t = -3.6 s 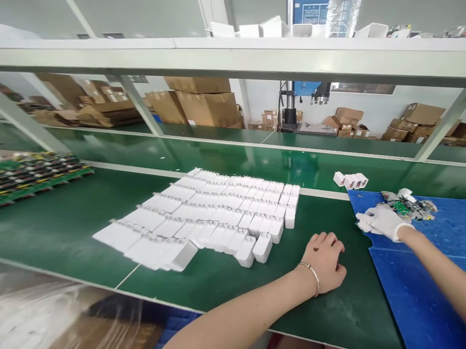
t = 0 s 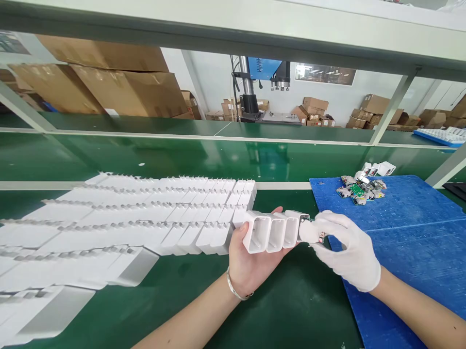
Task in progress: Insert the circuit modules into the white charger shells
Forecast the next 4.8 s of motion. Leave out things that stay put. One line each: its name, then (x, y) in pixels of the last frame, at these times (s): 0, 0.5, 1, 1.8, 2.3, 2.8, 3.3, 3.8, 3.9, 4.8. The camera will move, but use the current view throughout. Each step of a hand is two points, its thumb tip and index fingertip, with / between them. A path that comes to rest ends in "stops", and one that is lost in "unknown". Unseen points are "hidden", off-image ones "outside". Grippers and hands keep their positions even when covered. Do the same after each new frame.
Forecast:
group of four white charger shells: (274, 232) (278, 237) (285, 238) (283, 235) (285, 235) (281, 236) (280, 238) (281, 240) (281, 239) (289, 242)
circuit module with white wrap: (311, 232) (309, 236) (311, 240) (307, 234) (308, 235) (306, 225) hidden hidden hidden (313, 253)
circuit module with white wrap: (327, 213) (327, 213) (327, 213) (327, 214) (326, 220) (309, 242) (305, 245) (305, 244) (303, 243) (300, 247)
left hand: (245, 218)/(274, 212) (255, 233)/(281, 212) (261, 220)/(278, 229) (262, 219)/(276, 222) (265, 219)/(279, 223) (261, 223)/(278, 223) (261, 229)/(287, 218) (266, 231)/(287, 219) (265, 226)/(288, 220) (273, 222)/(294, 230)
right hand: (320, 237)/(312, 233) (310, 239)/(299, 241) (310, 237)/(296, 219) (323, 222)/(328, 214) (328, 227)/(331, 220) (311, 248)/(314, 239) (303, 250)/(306, 250) (306, 246)/(306, 251) (303, 248)/(303, 249) (302, 243)/(294, 234)

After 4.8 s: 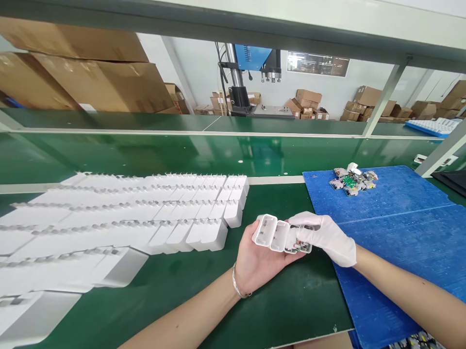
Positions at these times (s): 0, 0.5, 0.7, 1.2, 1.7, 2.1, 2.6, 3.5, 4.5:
group of four white charger shells: (281, 236) (280, 231) (278, 229) (279, 232) (282, 233) (284, 234) (283, 233) (272, 233) (273, 237)
circuit module with white wrap: (304, 244) (302, 234) (301, 232) (301, 238) (305, 239) (308, 238) (306, 236) hidden hidden
grey circuit module: hidden hidden hidden hidden hidden hidden (329, 201) (286, 234) (286, 241)
left hand: (265, 217)/(286, 223) (263, 213)/(283, 221) (262, 213)/(276, 222) (263, 216)/(286, 220) (264, 215)/(287, 221) (268, 218)/(284, 224) (266, 216)/(281, 223) (257, 221)/(275, 217) (260, 224)/(280, 219)
right hand: (293, 236)/(286, 227) (310, 223)/(298, 214) (343, 182)/(337, 174) (304, 240)/(289, 229) (310, 227)/(298, 223) (331, 192)/(329, 184) (338, 197)/(325, 192) (294, 245)/(287, 241) (292, 247)/(285, 228)

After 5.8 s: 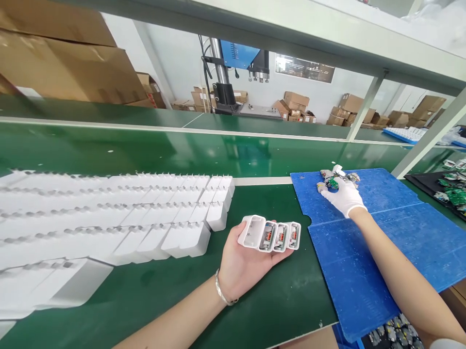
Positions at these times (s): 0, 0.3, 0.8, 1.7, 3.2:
grey circuit module: (323, 187) (322, 186) (316, 211) (311, 212) (277, 255)
left hand: (254, 219)/(263, 226) (257, 219)/(263, 225) (255, 219)/(262, 227) (254, 218)/(262, 226) (265, 236)/(279, 227)
right hand: (322, 189)/(330, 181) (318, 188)/(326, 170) (319, 193)/(323, 182) (310, 205)/(316, 203) (273, 250)/(262, 248)

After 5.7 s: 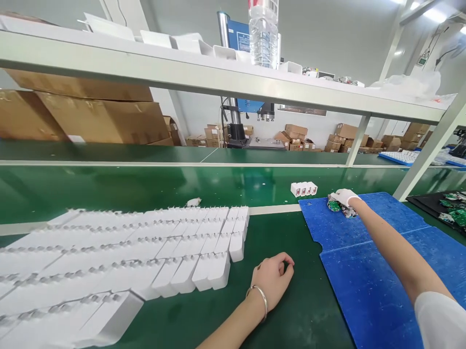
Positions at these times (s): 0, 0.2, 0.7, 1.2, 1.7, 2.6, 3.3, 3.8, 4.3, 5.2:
group of four white charger shells: (202, 273) (202, 273) (202, 273) (202, 273) (202, 273) (203, 272) (206, 275) (230, 284) (264, 240) (267, 257)
grey and yellow circuit module: hidden hidden hidden hidden hidden (350, 253) (348, 255) (332, 251) (304, 236) (296, 256)
left hand: (289, 267)/(293, 273) (288, 268)/(293, 274) (295, 270)/(298, 268) (325, 330)/(330, 280) (325, 325)/(328, 280) (227, 273)/(194, 254) (232, 275)/(194, 261) (243, 288)/(210, 255) (238, 232)/(270, 222) (246, 256)/(273, 230)
right hand: (330, 195)/(336, 198) (335, 203)/(341, 207) (340, 207)/(341, 206) (359, 204)/(359, 202) (372, 216)/(372, 219) (351, 260)/(347, 243) (354, 264)/(348, 242) (338, 256)/(327, 239) (307, 246)/(307, 232) (303, 264)/(300, 263)

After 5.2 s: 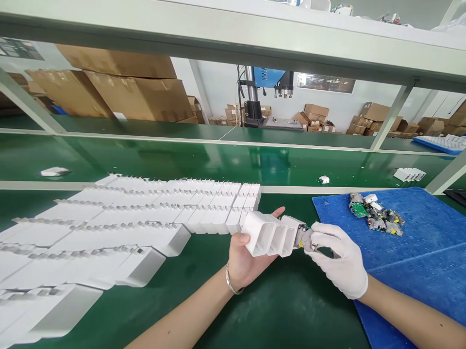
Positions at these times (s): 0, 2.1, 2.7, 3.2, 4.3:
group of four white charger shells: (272, 236) (278, 234) (281, 236) (284, 238) (280, 240)
circuit module with white wrap: (324, 179) (326, 207) (325, 221) (322, 219) (308, 245)
left hand: (251, 232)/(282, 209) (259, 225)/(285, 221) (262, 224)/(284, 221) (262, 225)/(287, 223) (263, 237)/(287, 220)
right hand: (311, 247)/(308, 246) (324, 200)/(326, 199) (326, 228)/(316, 212) (327, 217)/(327, 213) (308, 254)/(307, 236)

